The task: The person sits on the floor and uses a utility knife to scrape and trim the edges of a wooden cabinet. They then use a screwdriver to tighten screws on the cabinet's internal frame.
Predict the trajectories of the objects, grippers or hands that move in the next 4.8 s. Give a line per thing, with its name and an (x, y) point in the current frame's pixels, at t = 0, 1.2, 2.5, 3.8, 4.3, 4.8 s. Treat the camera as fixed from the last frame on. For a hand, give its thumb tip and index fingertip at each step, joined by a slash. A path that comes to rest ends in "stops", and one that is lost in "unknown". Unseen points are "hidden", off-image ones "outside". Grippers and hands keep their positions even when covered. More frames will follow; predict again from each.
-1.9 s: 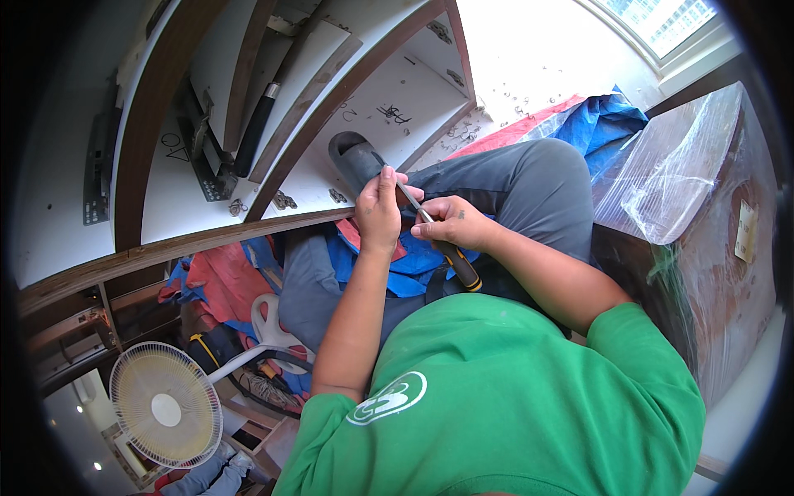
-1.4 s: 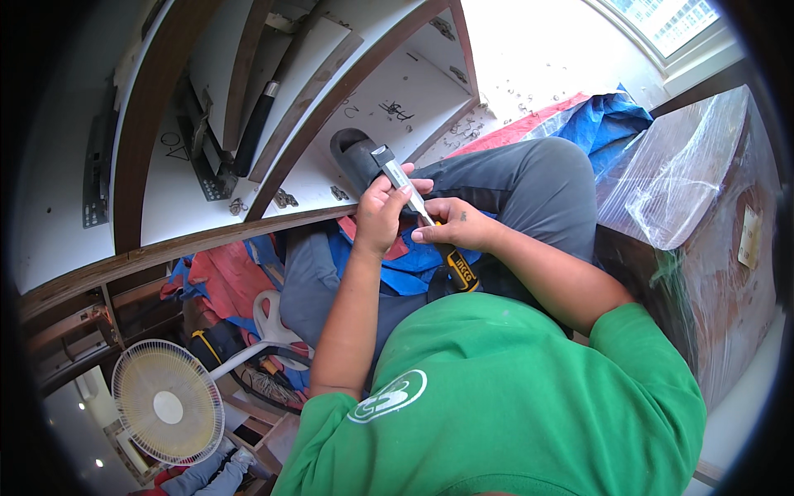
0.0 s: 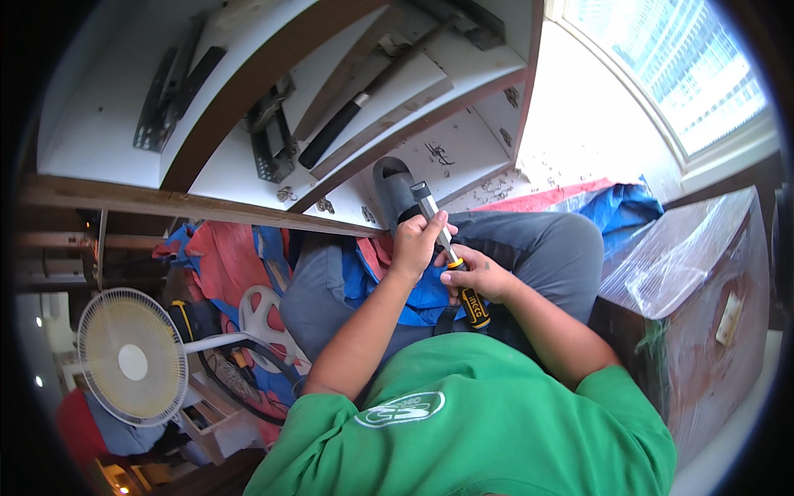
chisel with black and yellow handle: (453, 258) outside (202, 21) hidden hidden hidden
left hand: (441, 211)/(448, 225) (432, 264)/(428, 260) (430, 254)/(429, 252) (420, 254)/(422, 261) (427, 262)/(425, 258) (429, 261)/(427, 259)
right hand: (442, 279)/(440, 269) outside (218, 13)/outside outside outside (304, 74)/(302, 61)

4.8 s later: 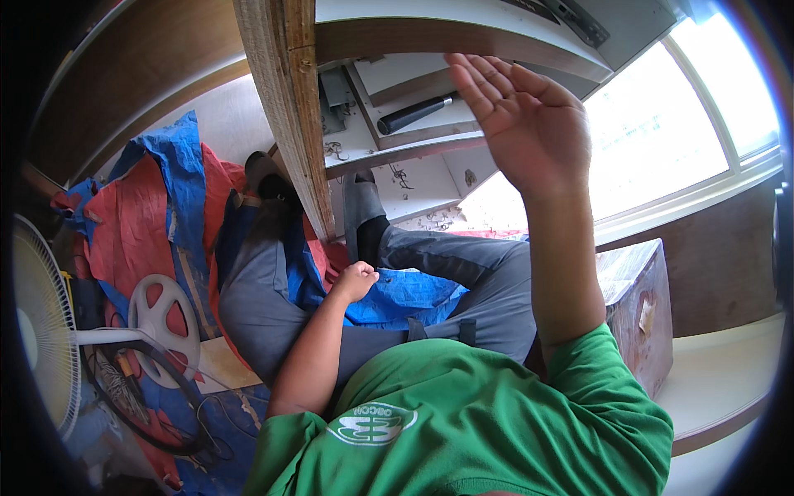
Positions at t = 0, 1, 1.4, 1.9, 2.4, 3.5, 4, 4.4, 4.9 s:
right hand: (521, 73)/(480, 52) (520, 71)/(484, 54) (505, 65)/(491, 62) (475, 66)/(457, 59) (532, 83)/(509, 66) (495, 66)/(464, 52) (488, 58)/(479, 59) stops

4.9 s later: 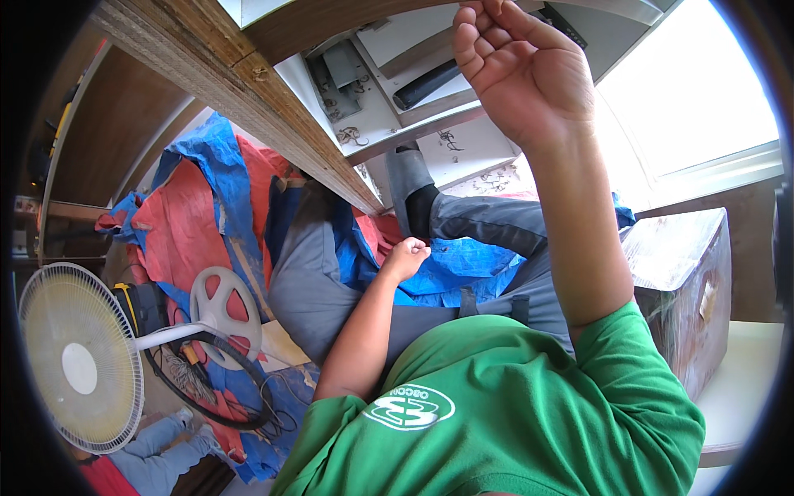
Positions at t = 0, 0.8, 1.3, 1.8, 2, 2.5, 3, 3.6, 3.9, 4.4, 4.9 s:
dark folded sandpaper piece: outside outside outside outside outside (492, 174) (482, 181) (439, 157) (310, 94) (272, 89) (284, 67)
left hand: (427, 249)/(423, 247) (424, 250)/(420, 249) (425, 250)/(421, 248) (429, 245)/(425, 244) (431, 243)/(427, 243) (455, 229)/(448, 173) (510, 229)/(461, 162) (450, 180)/(450, 150) (292, 121)/(325, 80) (233, 88)/(285, 63) (252, 53)/(300, 48)
right hand: (511, 6)/(499, 8) (393, 32)/(368, 30) outside/(523, 1) outside unknown

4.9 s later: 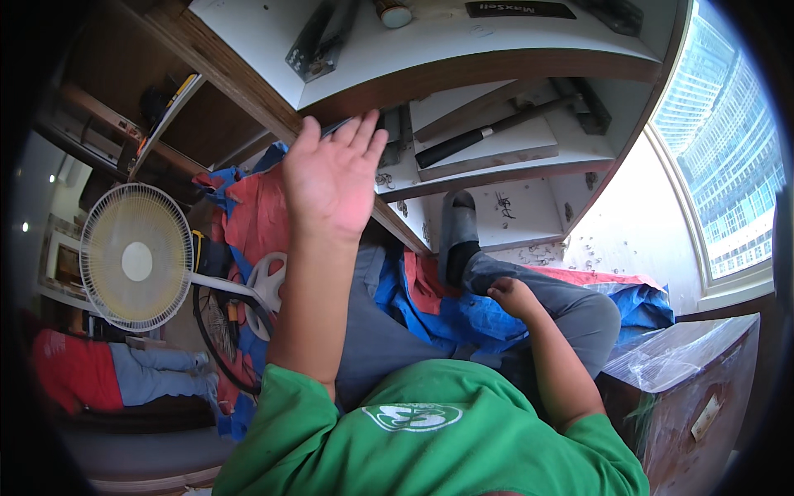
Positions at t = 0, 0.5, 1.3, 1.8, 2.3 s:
dark folded sandpaper piece: (333, 128) (363, 115) (502, 80) (319, 132) (344, 123)
left hand: (309, 119)/(351, 114) (333, 108)/(375, 110) (468, 64)/(496, 79) (299, 120)/(347, 118) (317, 117)/(361, 114)

